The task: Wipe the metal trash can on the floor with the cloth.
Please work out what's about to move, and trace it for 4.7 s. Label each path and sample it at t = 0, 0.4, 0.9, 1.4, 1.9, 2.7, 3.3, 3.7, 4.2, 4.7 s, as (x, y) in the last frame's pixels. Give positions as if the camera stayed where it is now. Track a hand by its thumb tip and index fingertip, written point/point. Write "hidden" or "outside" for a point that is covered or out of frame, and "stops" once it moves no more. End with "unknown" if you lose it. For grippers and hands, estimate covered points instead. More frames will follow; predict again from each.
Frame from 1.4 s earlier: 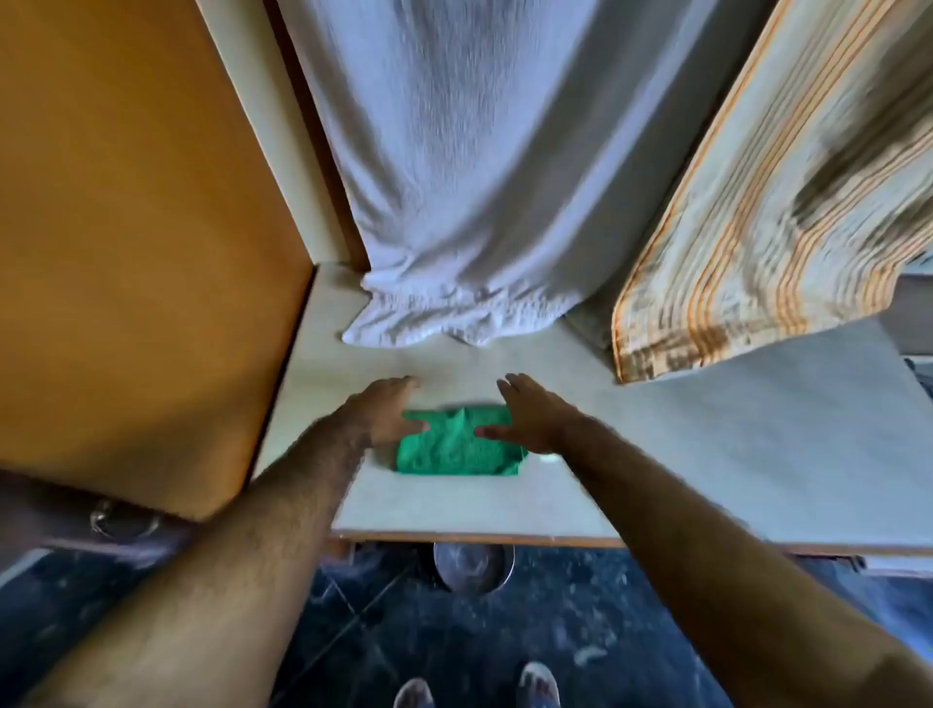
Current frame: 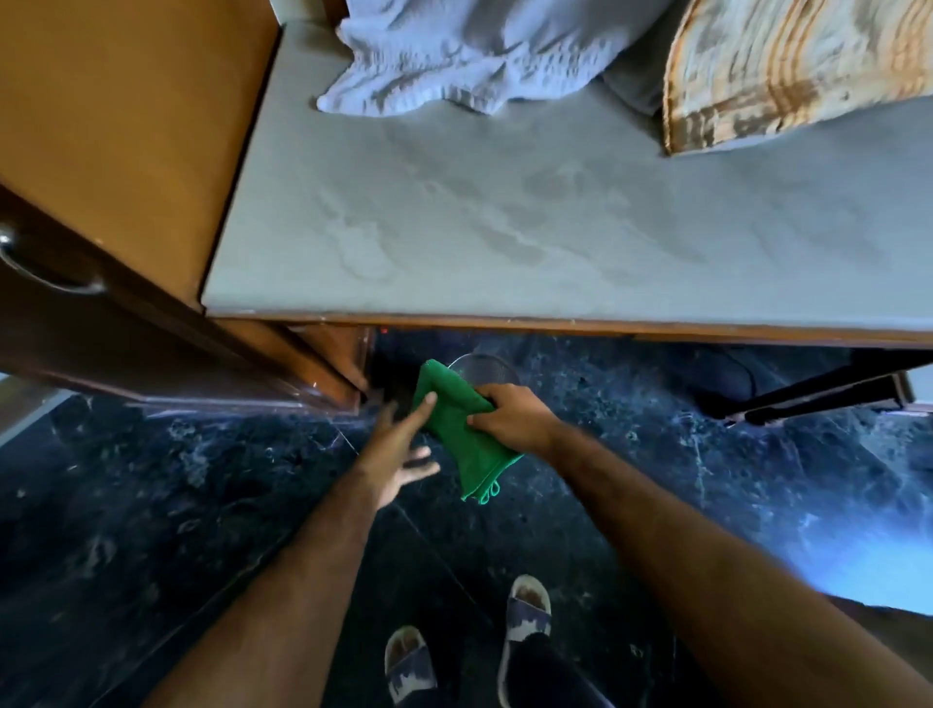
green cloth: (466, 429) (423, 473) (420, 431) (451, 412) (467, 413) (483, 416) (477, 409) (445, 439) (473, 425) (467, 406)
perforated metal trash can: (485, 372) (485, 372) (477, 412) (463, 436) (467, 445) (471, 429) (472, 448) (474, 451) (477, 441) (474, 434)
left hand: (432, 399)/(414, 398) (424, 442)/(440, 451) (420, 410)/(427, 413) (447, 391)/(450, 383) (469, 383)/(473, 385) (491, 404)/(487, 389) (484, 383)/(483, 374) (446, 411)/(445, 415) (481, 413)/(479, 401) (469, 379)/(474, 376)
right hand: (471, 424)/(460, 405) (433, 478)/(424, 460) (452, 428)/(450, 421) (459, 434)/(467, 438) (484, 455)/(474, 444) (485, 444)/(479, 428) (490, 453)/(480, 441) (491, 444)/(487, 429) (487, 431)/(486, 417) (487, 448)/(480, 433)

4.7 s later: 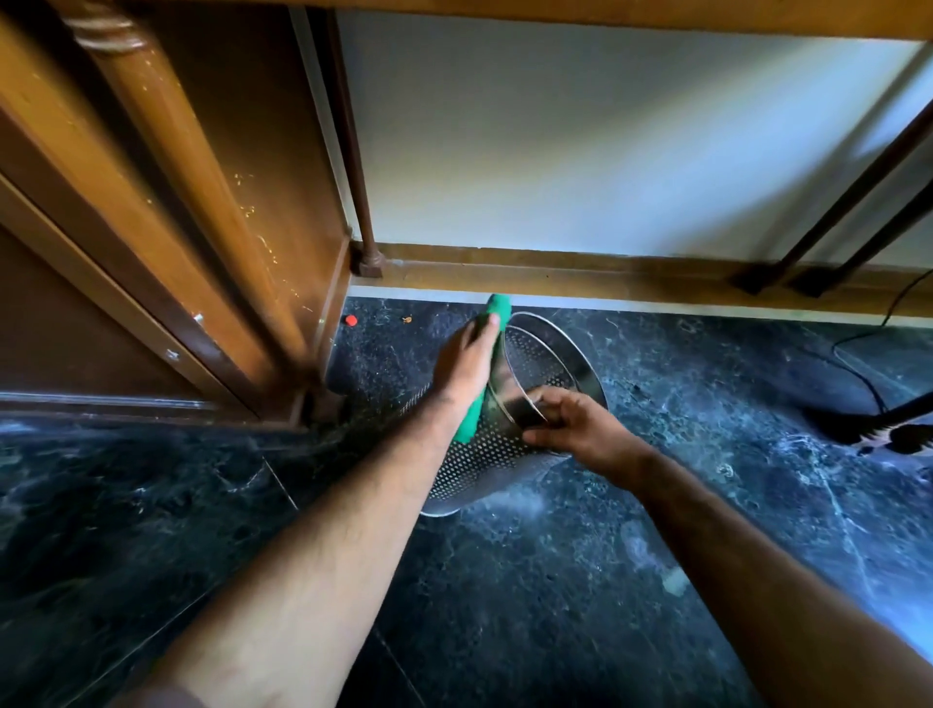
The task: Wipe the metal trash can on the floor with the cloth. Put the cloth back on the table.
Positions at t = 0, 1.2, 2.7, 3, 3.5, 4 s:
green cloth: (487, 371) (437, 456) (441, 359) (418, 371) (417, 294) outside
perforated metal trash can: (503, 418) (506, 455) (528, 394) (528, 393) (534, 388) (534, 388)
left hand: (494, 313)/(496, 326) (440, 403)/(433, 418) (416, 308)/(437, 330) (378, 324)/(405, 345) (350, 257)/(407, 261) outside
right hand: (529, 444)/(515, 415) (528, 414)/(524, 401) (514, 424)/(502, 418) (497, 432)/(494, 409) (485, 342)/(465, 299) unknown

